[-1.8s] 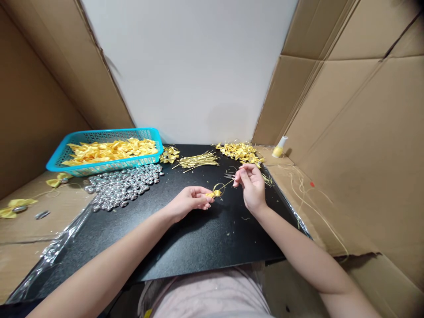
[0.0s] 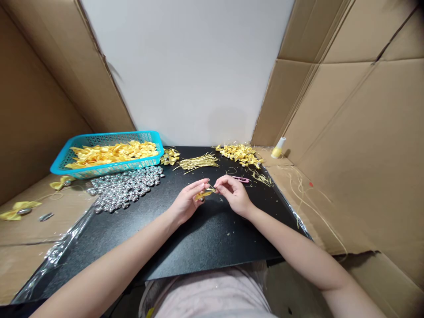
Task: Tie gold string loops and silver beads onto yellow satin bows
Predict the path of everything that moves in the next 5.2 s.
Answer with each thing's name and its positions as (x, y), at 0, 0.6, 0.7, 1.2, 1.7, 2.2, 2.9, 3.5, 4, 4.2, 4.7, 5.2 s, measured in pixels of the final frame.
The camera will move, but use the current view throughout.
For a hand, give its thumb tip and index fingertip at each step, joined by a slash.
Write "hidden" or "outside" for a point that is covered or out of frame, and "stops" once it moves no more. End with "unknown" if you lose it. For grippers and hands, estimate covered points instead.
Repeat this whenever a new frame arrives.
yellow satin bow with gold string and silver bead: (202, 195) (207, 202) (208, 201) (206, 196) (205, 200) (210, 194) (209, 197) (209, 199) (209, 197) (209, 196) (206, 200) (209, 203)
left hand: (207, 185)/(209, 181) (216, 193)/(215, 196) (216, 193)/(213, 195) (210, 187)/(210, 192) (212, 190)/(212, 195) (213, 190)/(210, 193) (213, 191)/(211, 189) (213, 194)/(209, 192) (212, 194)/(206, 195) (212, 194)/(205, 195) (212, 194)/(209, 193) (216, 197)/(215, 199)
right hand: (217, 186)/(217, 189) (214, 188)/(212, 187) (214, 189)/(214, 190) (215, 189)/(214, 193) (211, 193)/(215, 194) (215, 187)/(218, 188) (216, 188)/(217, 188) (216, 189)/(216, 190) (217, 191)/(216, 190) (214, 194)/(213, 192) (214, 189)/(213, 192) (216, 189)/(213, 188)

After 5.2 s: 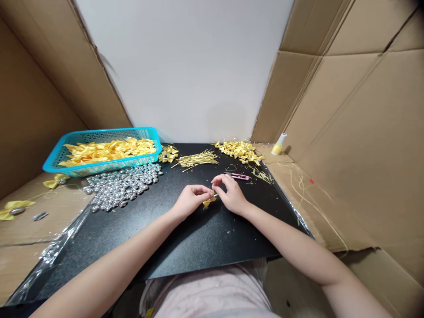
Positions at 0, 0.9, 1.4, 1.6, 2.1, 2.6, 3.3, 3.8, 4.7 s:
left hand: (215, 195)/(214, 197) (213, 196)/(211, 197) (213, 196)/(204, 190) (213, 194)/(209, 191) (214, 194)/(213, 199) (211, 194)/(209, 196) (212, 194)/(209, 193) (212, 192)/(206, 187) (215, 192)/(213, 189)

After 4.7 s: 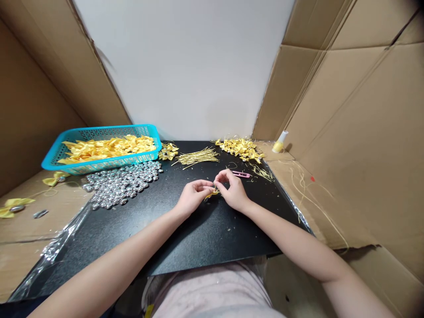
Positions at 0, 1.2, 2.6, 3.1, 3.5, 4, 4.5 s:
left hand: (216, 190)/(214, 187) (216, 188)/(213, 189) (218, 195)/(221, 200) (216, 194)/(218, 203) (216, 194)/(218, 204) (217, 192)/(219, 203) (219, 193)/(216, 194)
right hand: (217, 183)/(217, 182) (217, 184)/(217, 183) (219, 181)/(218, 180) (217, 185)/(219, 190) stops

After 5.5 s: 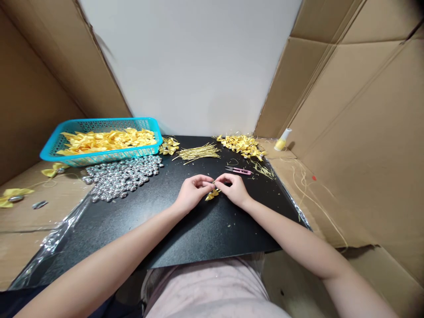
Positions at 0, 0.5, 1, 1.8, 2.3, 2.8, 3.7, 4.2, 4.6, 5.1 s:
yellow satin bow with gold string and silver bead: (212, 194) (212, 194) (211, 194) (203, 188) (192, 197) (189, 189) stops
pink thread snips: (240, 170) (240, 170) (240, 170) (240, 170) (240, 170) (238, 168) (212, 189) (230, 169) (227, 170) (231, 170)
left hand: (217, 186)/(213, 182) (215, 184)/(213, 185) (218, 190)/(215, 188) (211, 179)/(204, 187) (207, 194)/(200, 199) (204, 186)/(194, 192) (203, 183)/(190, 187) (201, 183)/(191, 186) (203, 186)/(196, 187) (203, 187)/(196, 187)
right hand: (216, 183)/(215, 185) (216, 182)/(217, 188) (217, 181)/(218, 183) (208, 196)/(206, 196) (221, 189)/(219, 192) (236, 169)/(239, 170) (210, 191)/(214, 192) (228, 172)/(231, 171) (227, 171)/(228, 170) (282, 313)/(279, 316)

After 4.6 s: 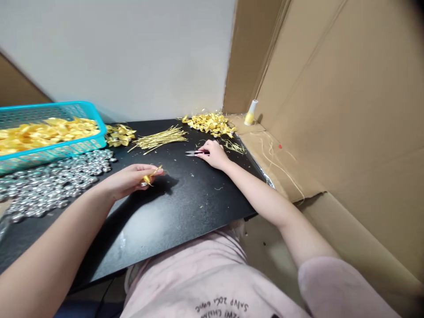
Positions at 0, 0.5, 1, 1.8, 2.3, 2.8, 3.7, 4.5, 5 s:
yellow satin bow with gold string and silver bead: (148, 179) (149, 179) (149, 180) (149, 180) (149, 180) (150, 181) (150, 148) (174, 141) (175, 147)
left hand: (167, 174)/(160, 177) (167, 176)/(161, 177) (169, 175)/(164, 177) (164, 170)/(164, 176) (166, 170)/(165, 176) (170, 170)/(161, 180) (147, 152)/(150, 154) (162, 133)/(163, 139) (174, 140)/(174, 143)
right hand: (197, 155)/(198, 153) (252, 268)/(250, 270) (239, 251)/(237, 254) (290, 147)/(286, 150) (288, 150)/(283, 153) (276, 124)/(272, 113) (166, 137)/(169, 142) (169, 129)/(172, 134) (169, 128)/(173, 135)

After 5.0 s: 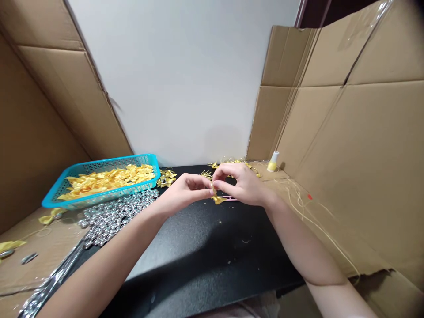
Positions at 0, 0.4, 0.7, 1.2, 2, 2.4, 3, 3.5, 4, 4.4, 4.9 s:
yellow satin bow with gold string and silver bead: (218, 199) (206, 200) (205, 197) (200, 193) (209, 186) (210, 186) (209, 189) (208, 190) (208, 188) (212, 186) (212, 184)
left hand: (218, 194)/(216, 195) (215, 193)/(209, 197) (213, 189)/(207, 194) (210, 178)/(205, 188) (215, 184)/(214, 185) (213, 178)/(210, 181) (214, 183)/(210, 186) (213, 185)/(208, 186) (213, 181)/(210, 184) (213, 182)/(211, 182) (211, 177)/(209, 179)
right hand: (215, 184)/(218, 189) (215, 191)/(217, 195) (212, 186)/(211, 185) (212, 186)/(211, 191) (214, 180)/(216, 186) (212, 179)/(212, 177) (211, 177)/(215, 179) (213, 178)/(213, 183) (214, 176)/(214, 179) stops

